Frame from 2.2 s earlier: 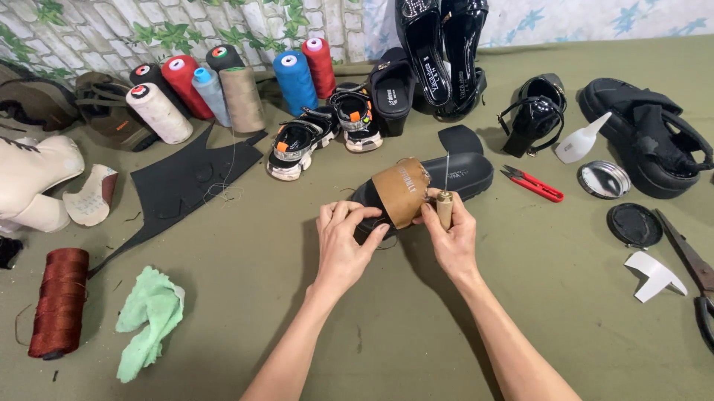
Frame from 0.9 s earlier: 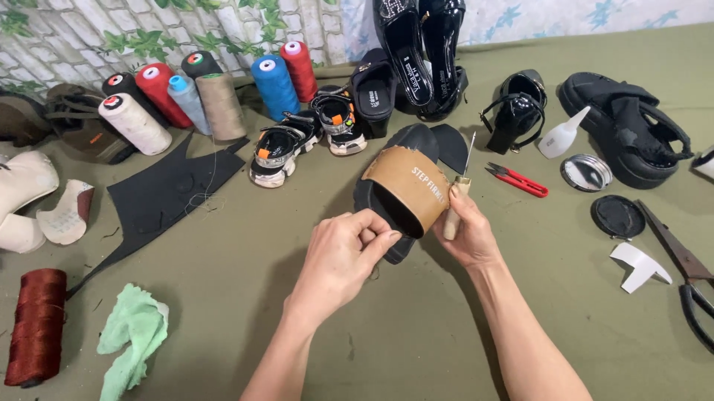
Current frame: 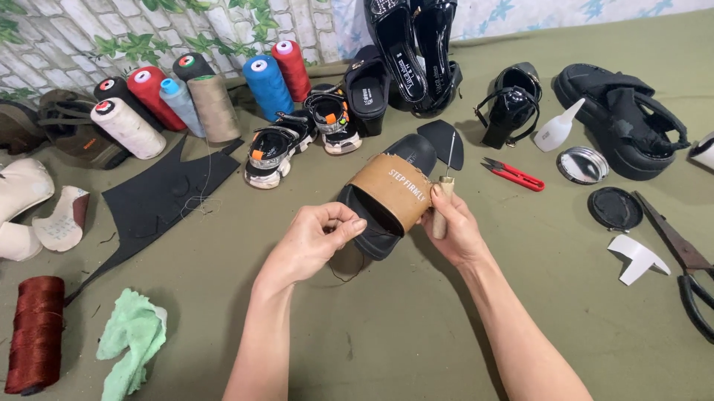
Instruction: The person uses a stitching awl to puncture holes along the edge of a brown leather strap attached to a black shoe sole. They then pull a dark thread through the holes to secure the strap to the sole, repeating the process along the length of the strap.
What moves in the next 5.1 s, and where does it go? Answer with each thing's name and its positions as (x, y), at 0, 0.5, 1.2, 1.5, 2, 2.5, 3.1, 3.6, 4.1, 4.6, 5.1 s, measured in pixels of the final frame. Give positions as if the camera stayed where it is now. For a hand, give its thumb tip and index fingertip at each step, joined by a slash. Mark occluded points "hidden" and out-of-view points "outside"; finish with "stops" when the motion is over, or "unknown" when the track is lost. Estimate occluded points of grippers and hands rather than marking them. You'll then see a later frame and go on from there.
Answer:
dark stitching thread: (355, 251) (358, 248) (371, 227) (374, 232) (377, 236) (377, 266) (361, 255) (368, 285) (368, 284) (373, 286) (387, 244)
left hand: (359, 225)/(359, 232) (358, 220)/(360, 225) (360, 205)/(360, 190) (366, 219)/(377, 204) (369, 225)/(383, 209) (375, 238)/(386, 216) (307, 240)/(309, 231) (364, 238)/(368, 239) (361, 245)/(369, 245) (381, 245)/(387, 239) (387, 247)/(392, 249)
right hand: (434, 189)/(425, 190) (432, 183)/(425, 192) (441, 177)/(435, 190) (440, 178)/(432, 191) (437, 181)/(429, 192) (434, 184)/(429, 195) (421, 190)/(422, 205) (419, 191)/(419, 205) (425, 185)/(422, 197) (422, 188)/(423, 201) (421, 190)/(422, 202)

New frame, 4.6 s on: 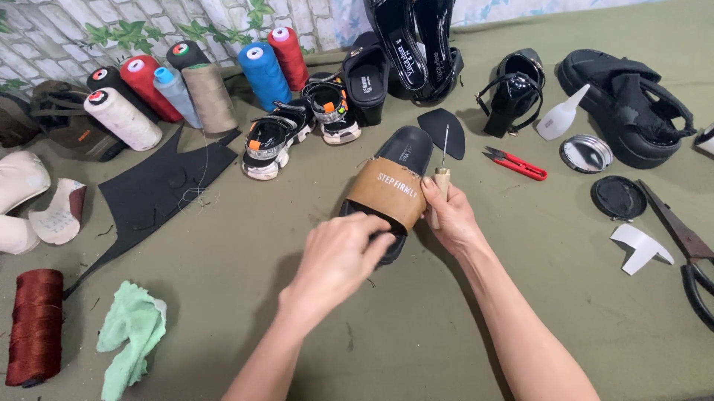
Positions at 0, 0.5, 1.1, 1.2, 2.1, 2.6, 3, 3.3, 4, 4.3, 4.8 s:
dark stitching thread: (373, 278) (387, 236) hidden hidden hidden hidden (374, 280) (387, 231) (375, 274) (381, 269) (362, 269)
left hand: (381, 236)/(387, 231) (387, 239)/(392, 241) (383, 241)/(392, 239) (385, 238)/(390, 235) (390, 236)/(383, 244) (396, 238)/(395, 240) (388, 232)/(383, 239) (391, 230)/(391, 235) (378, 237)/(382, 232) (377, 240)/(378, 237) (367, 234)/(371, 242)

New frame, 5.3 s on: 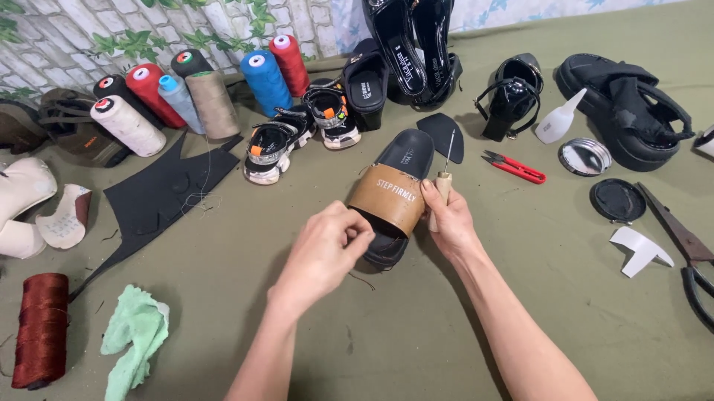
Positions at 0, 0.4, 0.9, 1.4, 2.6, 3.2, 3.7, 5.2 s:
black slide sandal with brown strap: (389, 197) (387, 198) (386, 194) (384, 195) (374, 196) (371, 193) (368, 191) (377, 191)
wooden-handled stitching awl: (443, 186) (437, 188) (438, 186) (433, 183) (418, 189) (415, 192) (413, 191) (435, 180)
dark stitching thread: (361, 273) (386, 266) (378, 268) (359, 232) (280, 220) (266, 222) (285, 236) (273, 234)
left hand: (367, 237)/(371, 239) (391, 245)/(385, 242) (386, 239)/(384, 241) (335, 213)/(345, 214) (216, 190)/(219, 214) (188, 190)/(196, 221) (291, 206)/(287, 208) (355, 235)/(365, 226)
right hand: (423, 180)/(424, 193) (418, 184)/(417, 196) (420, 180)/(419, 192) (412, 179)/(415, 192) (395, 186)/(398, 194) (392, 189)/(394, 193) (391, 186)/(389, 186) (420, 177)/(417, 178)

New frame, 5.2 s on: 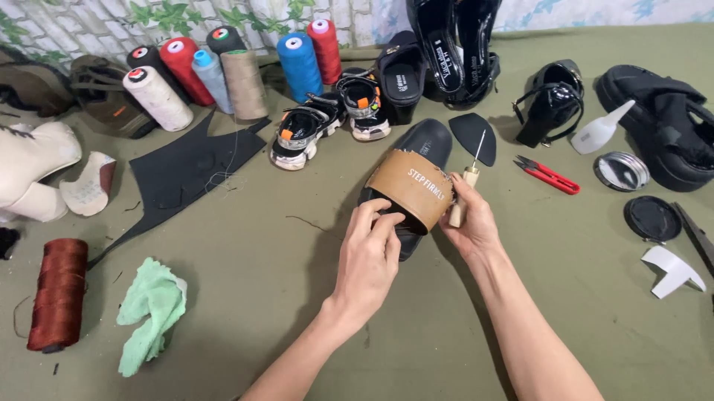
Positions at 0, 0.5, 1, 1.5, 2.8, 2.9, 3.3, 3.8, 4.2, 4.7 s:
black slide sandal with brown strap: (409, 187) (406, 192) (404, 194) stops
dark stitching thread: (307, 222) (307, 222) (307, 222) (307, 222) (374, 230) stops
left hand: (388, 230)/(399, 222) (391, 236)/(390, 230) (375, 236)/(380, 227) (387, 228)/(388, 229) (365, 225)/(358, 220) (361, 221)/(357, 217) (358, 221)/(375, 232) (379, 235)/(383, 231) (378, 232)/(378, 231) (364, 224)/(361, 213)
right hand: (452, 177)/(448, 178) (448, 182)/(445, 181) (443, 181)/(441, 183) (443, 181)/(440, 184) (438, 180)/(435, 186) (441, 180)/(436, 186) (444, 180)/(439, 186) (442, 181)/(437, 186) (443, 182)/(437, 187) (448, 182)/(442, 186)

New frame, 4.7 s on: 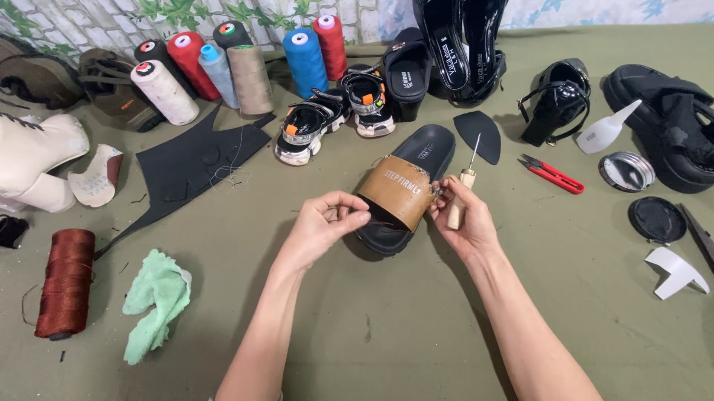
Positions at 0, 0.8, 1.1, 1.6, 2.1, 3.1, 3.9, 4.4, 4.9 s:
black slide sandal with brown strap: (400, 190) (395, 187) (391, 185) (386, 184) (382, 180) (379, 167) stops
wooden-handled stitching awl: (464, 185) (458, 184) (454, 182) (447, 182) (435, 179) (413, 221) (405, 214) (399, 212) (398, 215)
dark stitching thread: (377, 224) (364, 223) (356, 223) (348, 250) (331, 254) (331, 254) (331, 254) (331, 254) hidden
left hand: (366, 219)/(363, 207) (357, 207)/(355, 213) (342, 201)/(333, 199) (353, 216)/(361, 221) (361, 205)/(356, 208) (347, 188)/(346, 190) (344, 185)/(341, 188) (352, 193)/(342, 190) (355, 194)/(344, 192)
right hand: (451, 179)/(444, 182) (443, 178)/(436, 182) (440, 178)/(431, 182) (433, 179)/(424, 181) (416, 177)/(407, 176) (422, 233)/(406, 210) (413, 223)/(402, 203) (407, 221)/(398, 202) (411, 225)/(402, 207)

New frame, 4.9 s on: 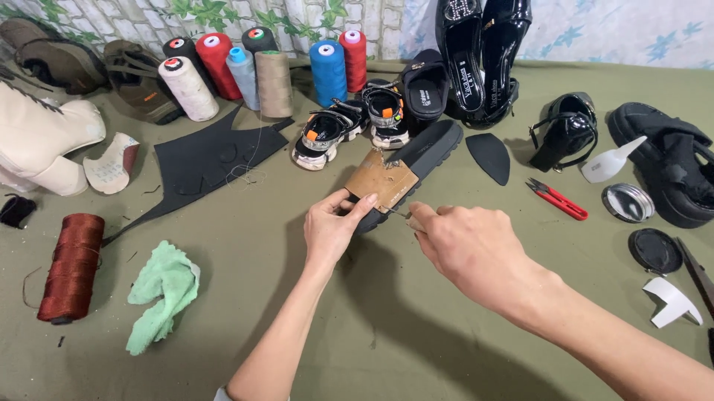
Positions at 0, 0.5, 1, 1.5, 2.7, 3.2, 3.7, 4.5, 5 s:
wooden-handled stitching awl: (417, 224) (416, 220) (415, 222) (415, 220) (413, 221) (412, 222) (412, 220) (399, 215) (392, 211)

